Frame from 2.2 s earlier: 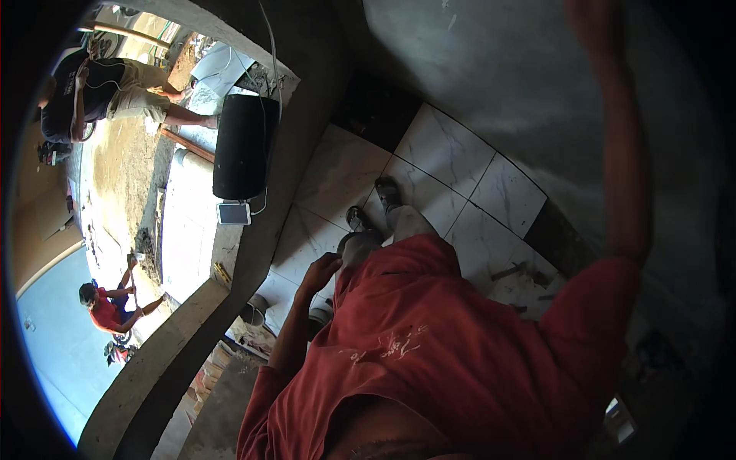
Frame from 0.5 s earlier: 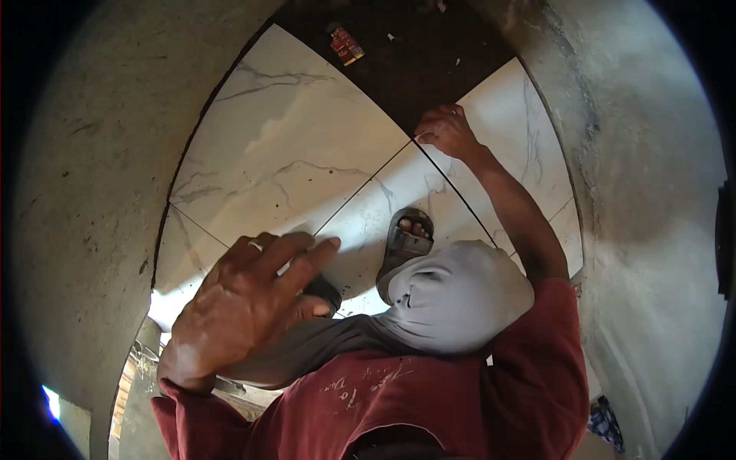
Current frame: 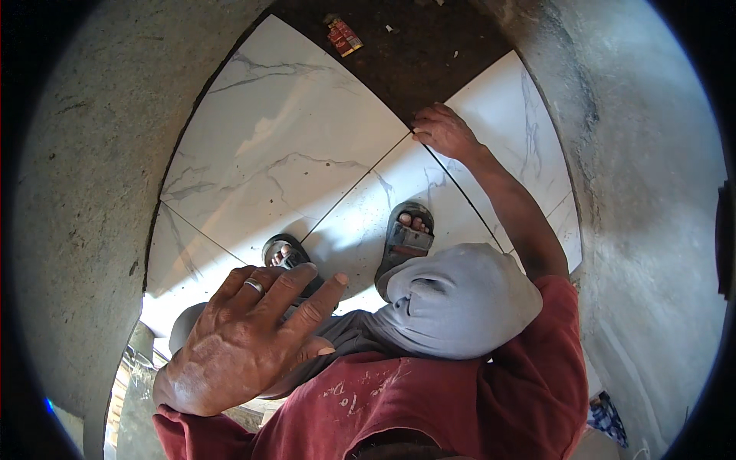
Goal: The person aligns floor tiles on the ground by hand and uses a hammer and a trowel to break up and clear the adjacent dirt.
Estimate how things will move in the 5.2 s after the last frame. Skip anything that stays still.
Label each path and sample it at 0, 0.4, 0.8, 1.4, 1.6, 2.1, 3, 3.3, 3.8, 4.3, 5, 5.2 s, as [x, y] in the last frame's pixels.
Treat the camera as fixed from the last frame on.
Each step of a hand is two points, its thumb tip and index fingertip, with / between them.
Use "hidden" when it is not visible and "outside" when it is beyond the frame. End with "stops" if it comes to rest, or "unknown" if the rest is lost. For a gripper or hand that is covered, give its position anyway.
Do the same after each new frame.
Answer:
left hand: [330, 351]/[340, 282] [330, 360]/[334, 292] [327, 363]/[330, 295] [324, 342]/[324, 273] [319, 346]/[321, 281] [327, 330]/[315, 260] [325, 319]/[315, 254] [317, 301]/[334, 248] [400, 134]/[410, 118] [385, 119]/[388, 96] [374, 118]/[373, 93] [373, 120]/[375, 95]
right hand: [419, 138]/[418, 129] [415, 137]/[418, 134] [413, 133]/[414, 129] [421, 127]/[413, 126] [439, 139]/[427, 126] [417, 194]/[433, 173] [457, 186]/[470, 170] [451, 232]/[463, 217] [440, 281]/[459, 268] [478, 308]/[484, 308] [464, 335]/[473, 335] [483, 334]/[479, 339]

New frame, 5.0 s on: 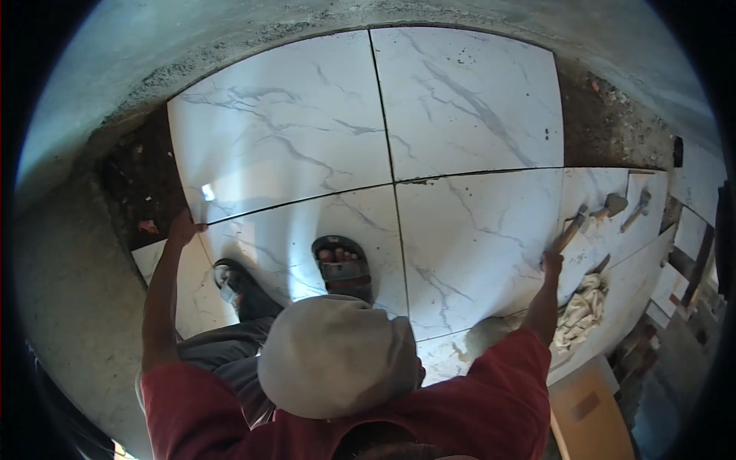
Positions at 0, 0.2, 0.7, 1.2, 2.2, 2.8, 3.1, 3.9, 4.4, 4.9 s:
hatchet with wooden handle: [570, 231] [570, 223] [444, 185] [228, 208] [218, 267] [247, 216] [201, 220] [114, 193] [117, 195] [128, 192]
left hand: [206, 228]/[195, 215] [204, 231]/[196, 215] [216, 225]/[203, 215] [217, 221]/[205, 215] [207, 224]/[197, 218] [204, 216]/[208, 210] [210, 219]/[209, 210] [215, 222]/[210, 220] stops
right hand: [543, 257]/[553, 249] [556, 244]/[558, 252] [473, 247]/[484, 233] [332, 220]/[328, 196] [304, 274]/[289, 249] [309, 240]/[309, 214] [254, 219]/[251, 202] [121, 188]/[121, 179] [128, 191]/[131, 183] [139, 185]/[142, 176]

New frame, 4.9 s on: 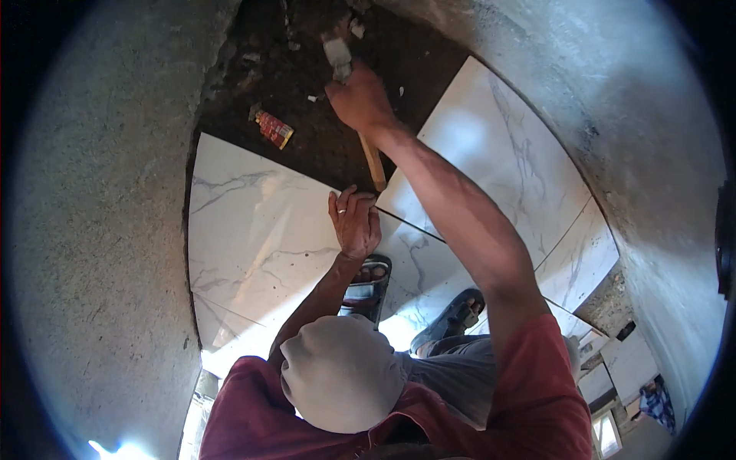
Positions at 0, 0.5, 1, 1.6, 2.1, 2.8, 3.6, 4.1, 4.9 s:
hatchet with wooden handle: [352, 92] [352, 97] [356, 83] [357, 76] [346, 82] [312, 65] [386, 91] [523, 307] [486, 345]
left hand: [373, 209]/[374, 199] [372, 210]/[373, 199] [375, 209]/[354, 200] [379, 211]/[356, 203] [381, 211]/[368, 199] [374, 207]/[369, 196] [368, 206]/[361, 197] [352, 189]/[343, 177] [378, 146]/[379, 132]
right hand: [332, 78]/[339, 68] [335, 102]/[345, 83] [340, 93]/[346, 73] [336, 83]/[351, 57] [331, 104]/[346, 69] [316, 87]/[323, 56] [388, 112]/[397, 92] [504, 312]/[516, 310] [477, 338]/[480, 347]

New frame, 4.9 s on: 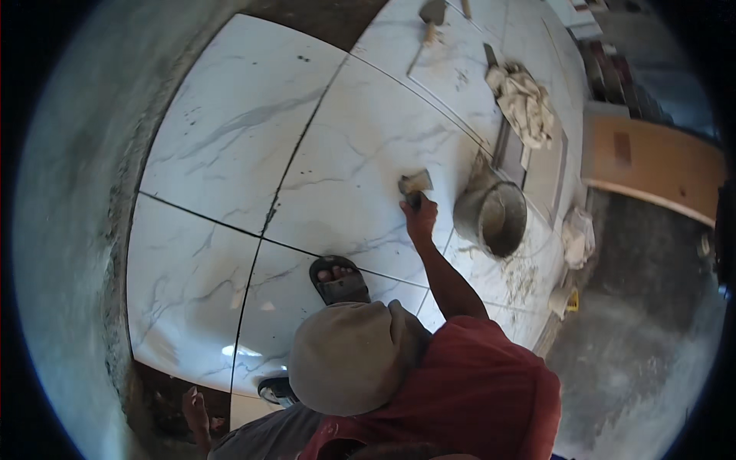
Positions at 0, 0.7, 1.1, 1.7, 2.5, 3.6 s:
hatchet with wooden handle: [414, 190] [417, 220] [417, 220] [417, 220] hidden hidden
left hand: [199, 395]/[194, 389] outside outside unknown
right hand: [402, 206]/[420, 194] [462, 391]/[444, 382] [550, 341]/[547, 332] [639, 281]/[635, 293] [631, 256]/[625, 250] [644, 221]/[635, 218]

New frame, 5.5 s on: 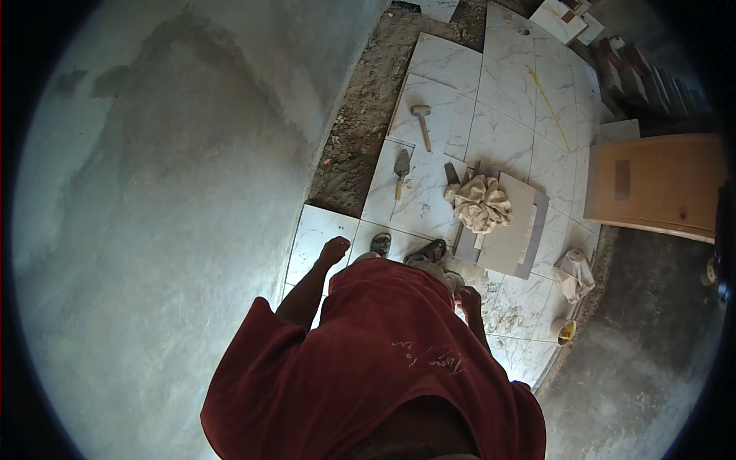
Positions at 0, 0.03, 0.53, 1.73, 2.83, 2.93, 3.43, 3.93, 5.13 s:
left hand: [349, 244]/[349, 246] [349, 244]/[350, 246] [354, 253]/[352, 256] [385, 268]/[383, 256] [454, 111]/[445, 119] [475, 85]/[466, 93] [515, 51]/[509, 54] [505, 27]/[504, 32] [434, 122]/[423, 122]
right hand: [461, 289]/[458, 287] [460, 289]/[458, 288] [459, 293]/[460, 290] [428, 277]/[429, 279] [529, 123]/[525, 126] [537, 115]/[534, 120] [546, 66]/[547, 72] [518, 7]/[517, 12] [427, 53]/[424, 57]

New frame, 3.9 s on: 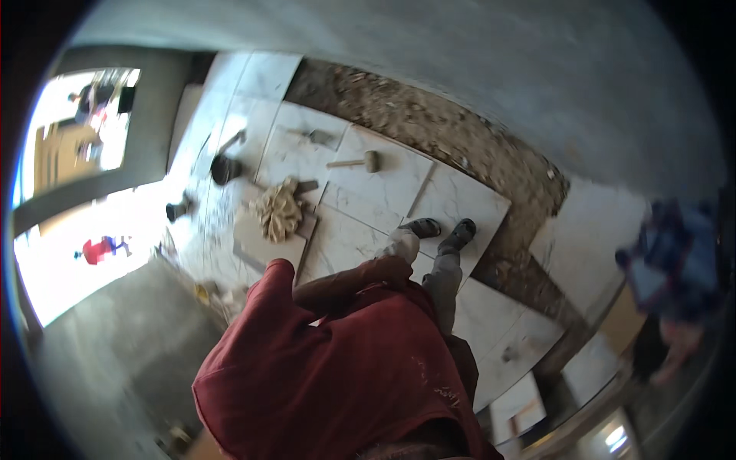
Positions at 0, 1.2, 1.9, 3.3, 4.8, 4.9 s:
rubber mallet: [362, 162] [362, 162] [379, 167] [382, 175] stops
pointed trowel with wooden handle: [314, 136] [314, 136] [314, 136] [337, 128] [481, 148] [477, 148]
left hand: [403, 287]/[401, 284] [356, 176]/[357, 164] [380, 172]/[376, 171] [337, 140]/[340, 142] [371, 200]/[359, 179] [374, 198]/[359, 178]
right hand: [442, 335]/[442, 331] [439, 183]/[436, 178] [420, 189]/[418, 186] [444, 169]/[443, 162] [482, 156]/[482, 158] [475, 152]/[476, 153]

